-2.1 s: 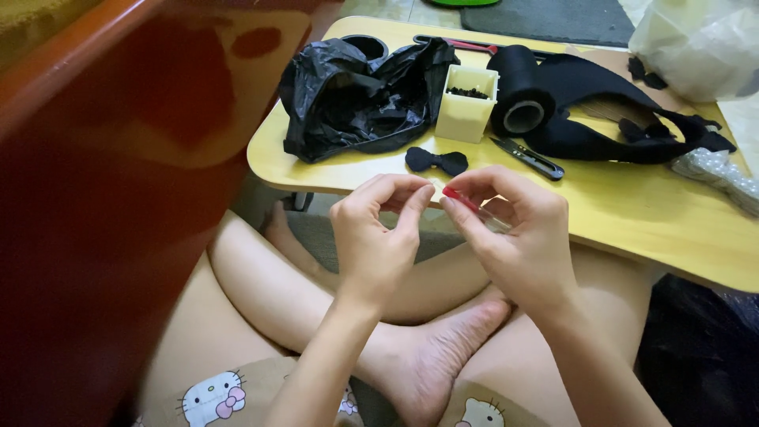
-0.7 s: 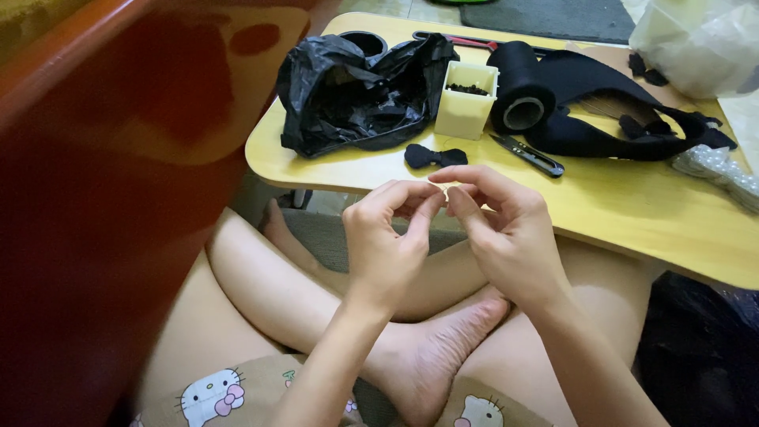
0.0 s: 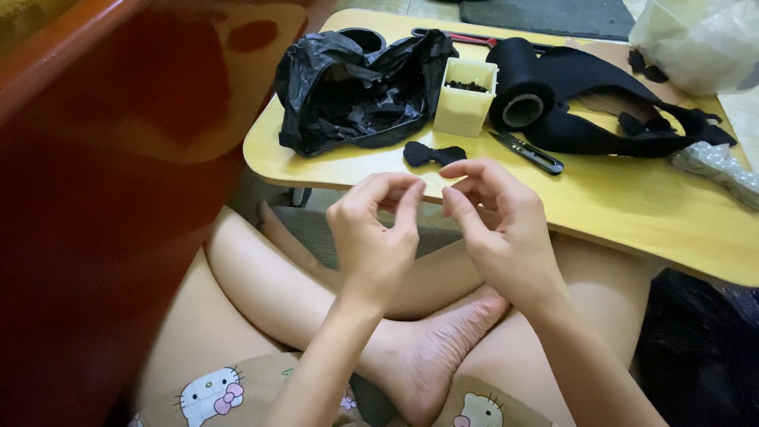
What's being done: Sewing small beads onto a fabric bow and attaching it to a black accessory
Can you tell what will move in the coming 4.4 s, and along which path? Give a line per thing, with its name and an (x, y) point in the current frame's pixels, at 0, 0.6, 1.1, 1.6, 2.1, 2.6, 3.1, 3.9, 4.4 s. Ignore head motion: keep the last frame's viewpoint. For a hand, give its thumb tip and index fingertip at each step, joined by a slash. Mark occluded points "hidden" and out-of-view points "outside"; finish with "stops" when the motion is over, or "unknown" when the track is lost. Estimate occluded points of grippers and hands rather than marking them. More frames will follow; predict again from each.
sewing needle with thread: hidden hidden hidden hidden (384, 192) (400, 199) (413, 195) hidden hidden
left hand: (416, 190)/(420, 184) (306, 157)/(312, 158) (303, 159)/(295, 159) (355, 174)/(374, 162) (423, 176)/(430, 179) (433, 187)/(432, 201) (441, 189)/(444, 195) (439, 186)/(434, 189) (403, 199)/(395, 208)
right hand: (449, 201)/(443, 179) (456, 193)/(451, 189) (522, 188)/(517, 184) (514, 176)/(501, 174) (462, 200)/(446, 197) (458, 206)/(444, 206) (470, 198)/(451, 197) (521, 167)/(510, 159) (597, 105)/(598, 88)

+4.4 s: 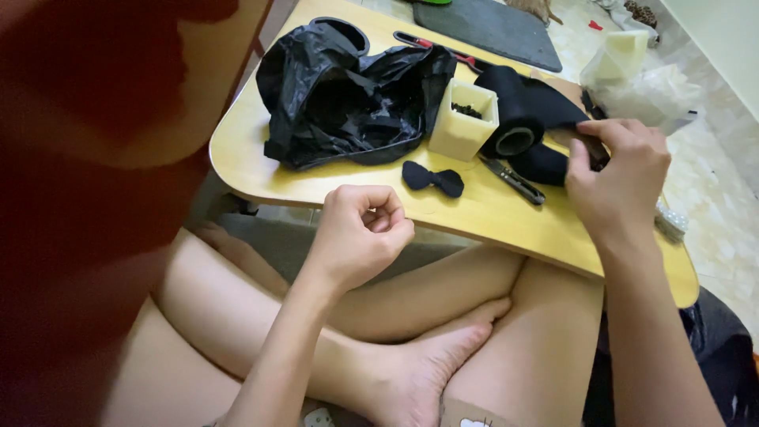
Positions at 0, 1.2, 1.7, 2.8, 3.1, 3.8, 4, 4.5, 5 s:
sewing needle with thread: hidden (476, 333) hidden hidden hidden (700, 277) (712, 281) (707, 303) (701, 332)
left hand: (401, 226)/(394, 237) (461, 319)/(471, 284) (516, 393)/(536, 367) (492, 341)/(480, 349) (460, 324)/(465, 333) (260, 237)/(271, 242) (239, 234)/(254, 238) (228, 230)/(247, 232) (219, 237)/(292, 252)
right hand: (579, 145)/(580, 130) (501, 342)/(460, 372) (512, 329)/(493, 340) (660, 193)/(637, 212) (758, 260)/(728, 271) (718, 281)/(678, 281) (738, 283)/(695, 284) (693, 323)/(648, 329) (715, 328)/(672, 346)

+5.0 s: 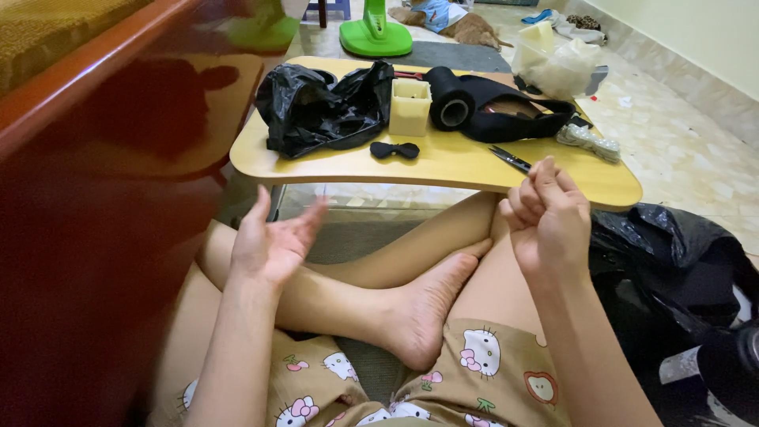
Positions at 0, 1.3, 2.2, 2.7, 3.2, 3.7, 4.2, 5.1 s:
large black thread spool: (448, 98) (448, 98) (448, 98) (448, 98) (448, 98) (448, 98) (448, 98) (435, 51)
sewing needle with thread: (549, 159) (491, 149) (484, 184) (488, 185) (491, 190) (484, 151) (479, 119) hidden
left hand: (256, 186)/(304, 201) (458, 198)/(471, 209) (450, 167)/(457, 173) (457, 148)/(463, 149) (397, 126)/(403, 128) (405, 144)/(409, 150) (415, 117)/(417, 127) (435, 125)/(434, 130)
right hand: (557, 154)/(537, 174) (494, 152)/(480, 173) (493, 183)/(477, 203) (492, 185)/(480, 203) (498, 190)/(489, 207) (478, 163)/(486, 167) (469, 125)/(493, 103) (475, 117)/(472, 115)

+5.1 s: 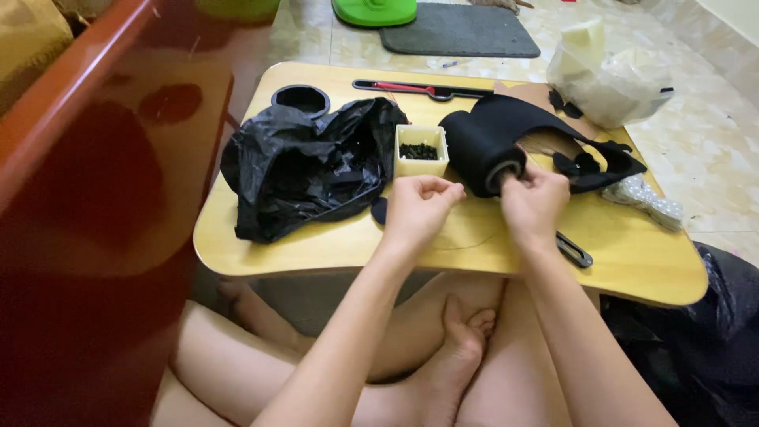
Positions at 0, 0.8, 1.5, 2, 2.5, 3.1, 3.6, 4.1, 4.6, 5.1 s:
large black thread spool: (484, 154) (534, 134) (474, 132) (506, 409) stops
black fabric visor: (557, 140) (524, 162) (563, 162) stops
left hand: (460, 192)/(458, 194) (398, 156)/(403, 161) (508, 212)/(507, 209) (479, 247)/(484, 237) (323, 298)/(332, 295) (310, 338)/(327, 339) (333, 336)/(345, 335) (344, 338)/(362, 338) (359, 344)/(370, 346) (374, 346)/(384, 351)
right hand: (510, 174)/(505, 171) (557, 156)/(565, 172) (498, 140)/(459, 163) (562, 156)/(555, 161) (557, 203)/(539, 202) (521, 319)/(512, 322) (624, 330)/(601, 331) (652, 337)/(630, 337) (620, 344)/(595, 343) (584, 381)/(570, 375)

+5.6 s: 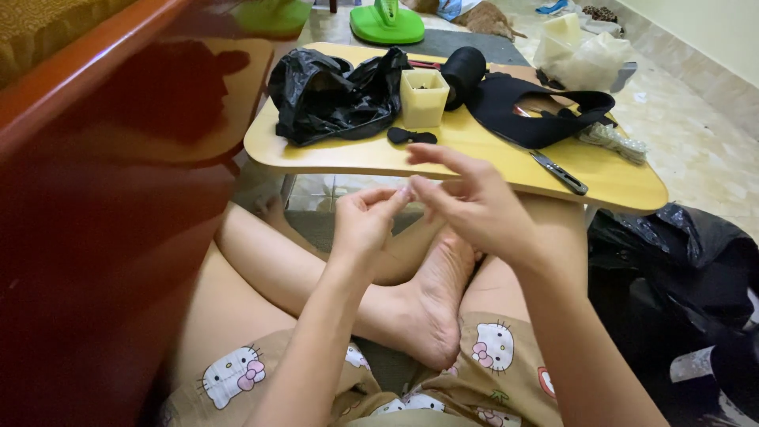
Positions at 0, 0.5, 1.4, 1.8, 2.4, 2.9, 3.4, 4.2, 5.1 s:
sewing needle with thread: hidden hidden (419, 196) (400, 191) (403, 200) (408, 195) hidden hidden hidden
left hand: (407, 186)/(408, 191) (402, 198)/(406, 200) (413, 198)/(416, 195) (415, 188)/(427, 191) (425, 203)/(431, 205) (414, 194)/(422, 197) (422, 204)/(431, 203) (420, 191)/(422, 194) (440, 183)/(436, 178)
right hand: (416, 182)/(406, 144) (443, 193)/(442, 212) (423, 203)/(424, 198) (449, 188)/(447, 193) (458, 189)/(458, 197) (427, 219)/(424, 215) (426, 185)/(429, 184) (435, 180)/(440, 181) (434, 176)/(438, 176)

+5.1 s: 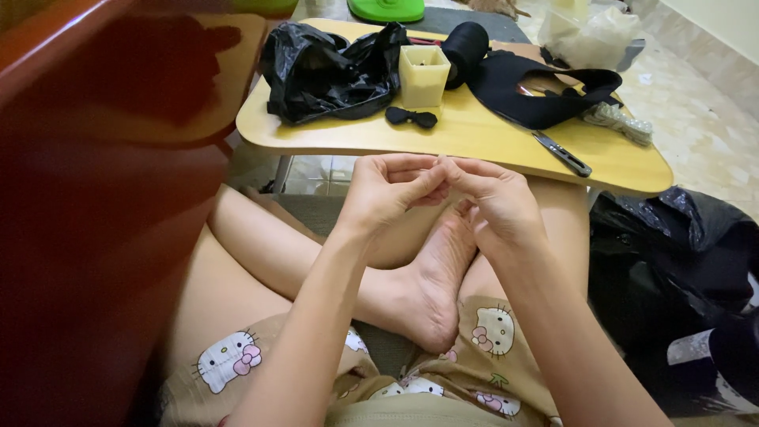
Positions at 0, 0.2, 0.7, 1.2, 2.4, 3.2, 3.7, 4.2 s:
black thread snips: (563, 154) (563, 154) (563, 154) (547, 143) (449, 209) (440, 214) (438, 208) (436, 205)
left hand: (441, 167)/(437, 162) (444, 174)/(437, 164) (445, 181)/(443, 175) (428, 189)/(434, 187) (415, 181)/(411, 182) (408, 172)/(407, 175) stops
right hand: (436, 159)/(440, 159) (436, 155)/(439, 158) (454, 160)/(460, 150) (559, 141)/(563, 149) (441, 165)/(435, 209) (432, 171)/(442, 216) (428, 166)/(433, 210) (433, 158)/(419, 202)

